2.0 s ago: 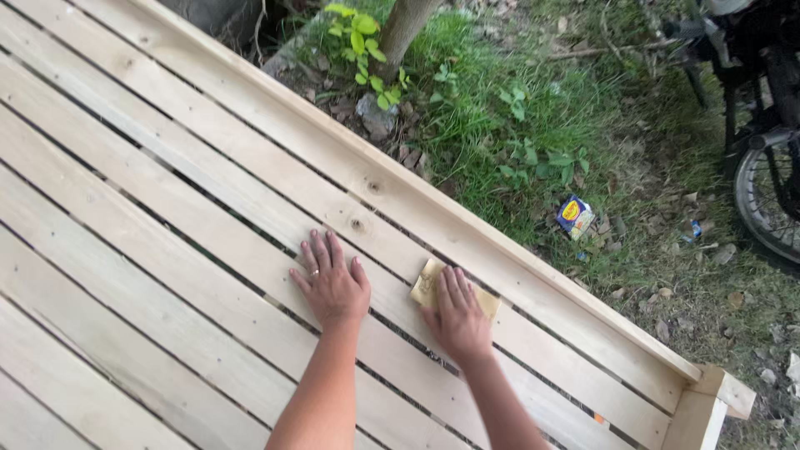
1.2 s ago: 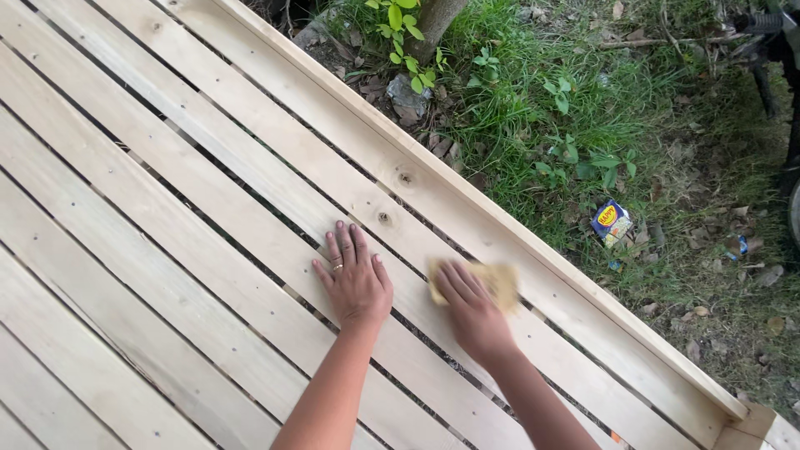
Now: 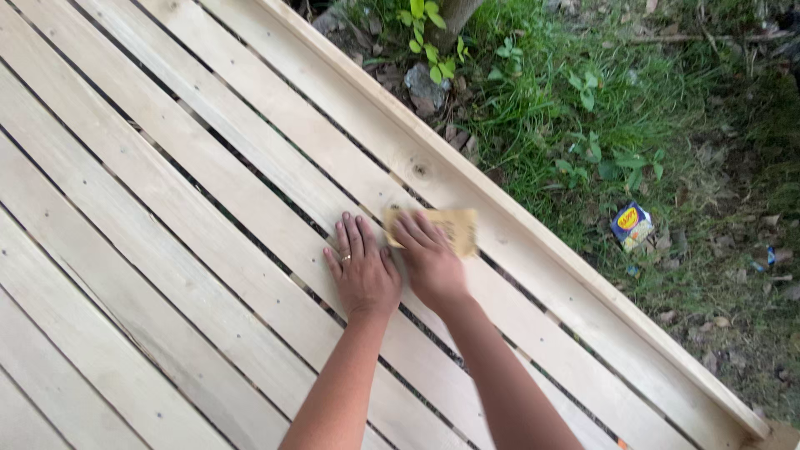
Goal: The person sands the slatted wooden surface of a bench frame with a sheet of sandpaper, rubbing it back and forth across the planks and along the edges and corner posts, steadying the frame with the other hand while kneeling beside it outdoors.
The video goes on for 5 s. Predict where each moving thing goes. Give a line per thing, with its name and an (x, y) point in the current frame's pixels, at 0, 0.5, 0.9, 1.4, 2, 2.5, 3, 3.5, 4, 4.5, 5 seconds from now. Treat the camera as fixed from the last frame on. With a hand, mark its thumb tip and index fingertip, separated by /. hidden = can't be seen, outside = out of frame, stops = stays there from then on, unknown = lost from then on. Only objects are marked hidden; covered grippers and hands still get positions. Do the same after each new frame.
tan sandpaper sheet: (435, 231) (425, 207) (439, 212) (447, 208) hidden hidden hidden hidden (423, 208) (416, 207) (409, 205)
right hand: (404, 256)/(396, 222) (394, 227)/(391, 196) (407, 225)/(406, 195) (457, 203)/(456, 203) (443, 210)/(425, 195) (443, 207)/(422, 198) (435, 204)/(424, 200) (433, 209)/(421, 206) (437, 216)/(423, 210) (428, 214)/(420, 212) (430, 211)/(419, 211)

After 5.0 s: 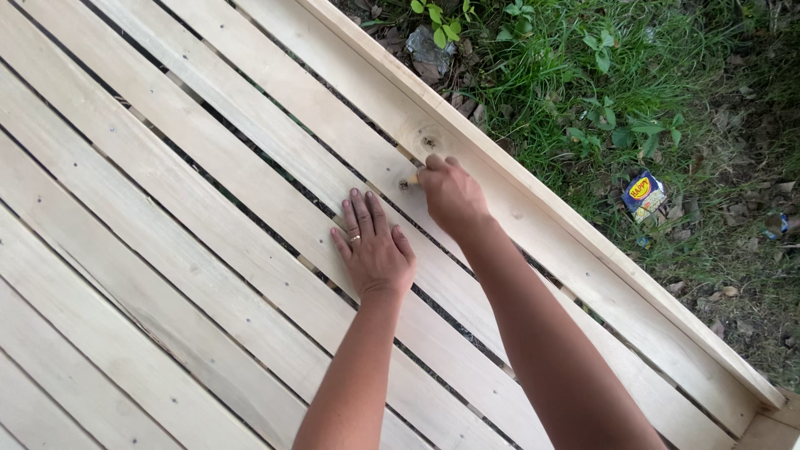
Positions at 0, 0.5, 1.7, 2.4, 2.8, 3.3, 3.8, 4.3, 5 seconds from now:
tan sandpaper sheet: (415, 180) (422, 189) (437, 192) (533, 226) (477, 227) (463, 232) (450, 228) (421, 203) (429, 217)
right hand: (438, 185)/(426, 185) (440, 191)/(424, 183) (462, 220)/(449, 203) (549, 227)/(548, 216) (500, 240)/(489, 227) (492, 247)/(474, 221) (471, 239)/(458, 209) (454, 223)/(445, 207) (457, 229)/(446, 200)

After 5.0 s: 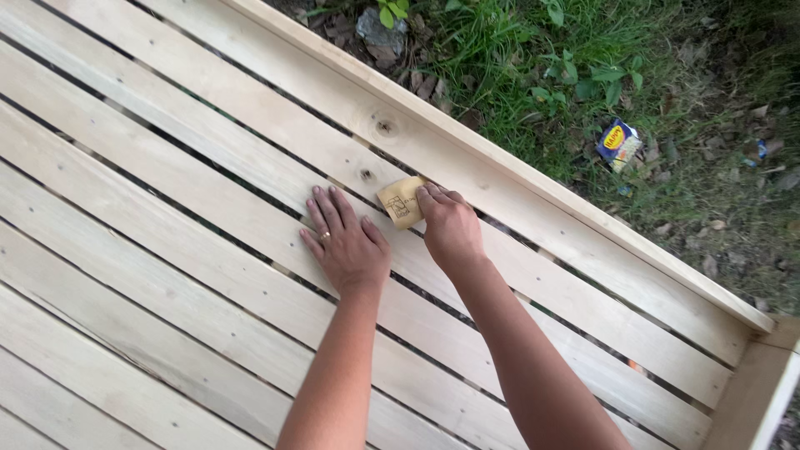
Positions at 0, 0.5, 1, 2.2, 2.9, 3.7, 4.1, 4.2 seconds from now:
tan sandpaper sheet: (405, 202) (466, 202) (449, 217) (485, 252) (439, 230) (492, 238) (464, 231) (461, 224)
left hand: (364, 218)/(330, 187) (367, 218)/(332, 186) (364, 218)/(329, 184) (412, 241)/(382, 204) (400, 235)/(376, 198) (404, 241)/(379, 202) stops
right hand: (434, 210)/(419, 183) (495, 220)/(479, 194) (463, 229)/(451, 205) (494, 276)/(491, 237) (448, 260)/(449, 219) (514, 260)/(501, 235) (498, 253)/(482, 227) (499, 251)/(483, 226)

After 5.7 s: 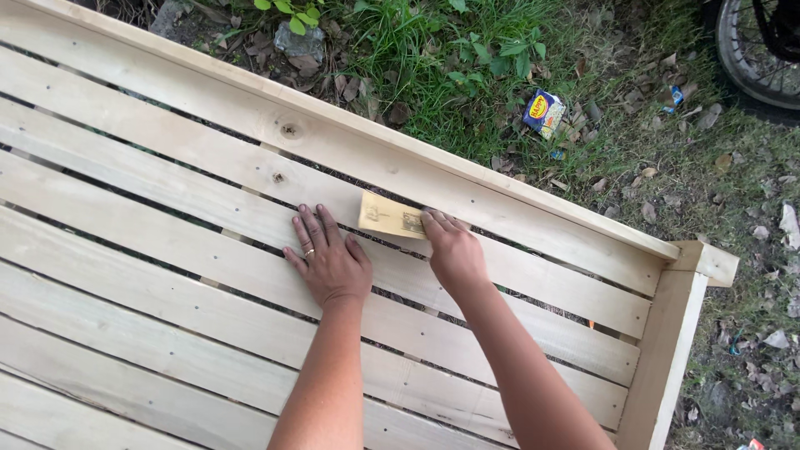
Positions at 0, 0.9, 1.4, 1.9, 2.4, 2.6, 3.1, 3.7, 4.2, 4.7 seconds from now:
tan sandpaper sheet: (394, 216) (420, 230) (389, 212) (394, 217) (407, 231) (379, 225) (385, 229) (372, 223) (382, 223) (419, 254)
right hand: (433, 234)/(415, 210) (460, 240)/(450, 223) (433, 231)/(423, 216) (441, 239)/(431, 218) (437, 234)/(425, 214) (432, 231)/(420, 210) (430, 233)/(417, 210) (426, 231)/(414, 206) (429, 238)/(416, 208) (465, 258)/(453, 229)

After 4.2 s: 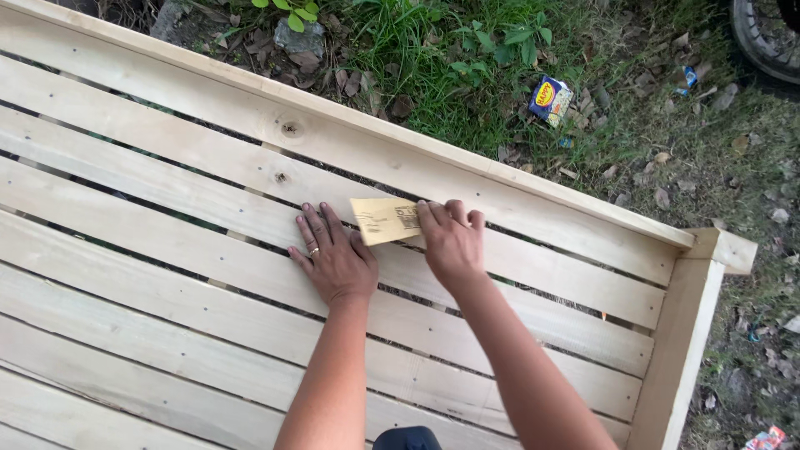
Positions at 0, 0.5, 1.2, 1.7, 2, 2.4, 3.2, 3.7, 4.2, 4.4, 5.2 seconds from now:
tan sandpaper sheet: (388, 219) (426, 249) (419, 227) (382, 209) (412, 230) (429, 242) (351, 219) (362, 221) (424, 236) (359, 214) (391, 232)
right hand: (435, 233)/(421, 203) (472, 252)/(459, 223) (451, 240)/(447, 217) (428, 227)/(417, 205) (450, 238)/(438, 212) (468, 251)/(456, 221) (395, 222)/(381, 193) (399, 224)/(387, 198) (459, 250)/(452, 219) (408, 229)/(397, 200) (443, 244)/(430, 211)

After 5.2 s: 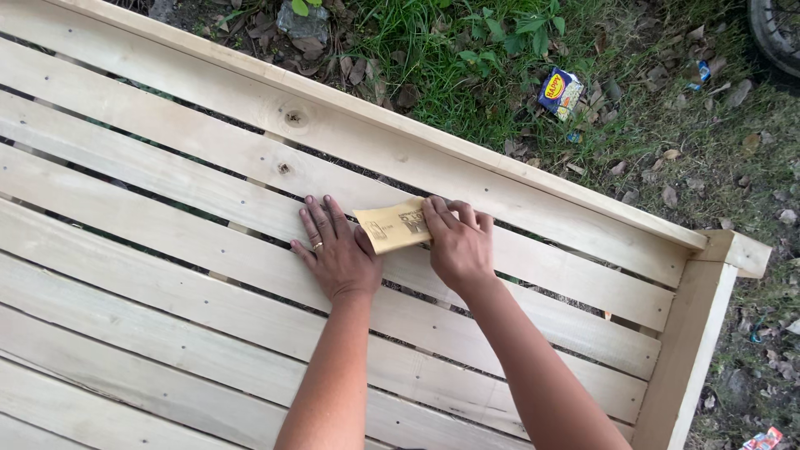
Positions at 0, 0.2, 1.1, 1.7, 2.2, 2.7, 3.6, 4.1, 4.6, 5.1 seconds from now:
tan sandpaper sheet: (395, 226) (414, 246) (417, 219) (354, 209) (332, 195) (344, 209) (481, 252) (393, 214) (518, 251) (534, 263)
left hand: (360, 229)/(325, 197) (359, 230)/(324, 197) (360, 229)/(325, 197) (364, 229)/(341, 208) (366, 228)/(336, 203) (365, 229)/(333, 202) (361, 229)/(326, 197) (353, 224)/(320, 192) (428, 262)/(399, 224) (433, 274)/(407, 235)
right hand: (448, 240)/(435, 206) (451, 247)/(435, 211) (449, 236)/(443, 205) (393, 216)/(380, 183) (380, 210)/(371, 181) (375, 226)/(376, 183) (498, 283)/(484, 247) (411, 244)/(395, 208) (512, 270)/(526, 234) (531, 288)/(540, 249)

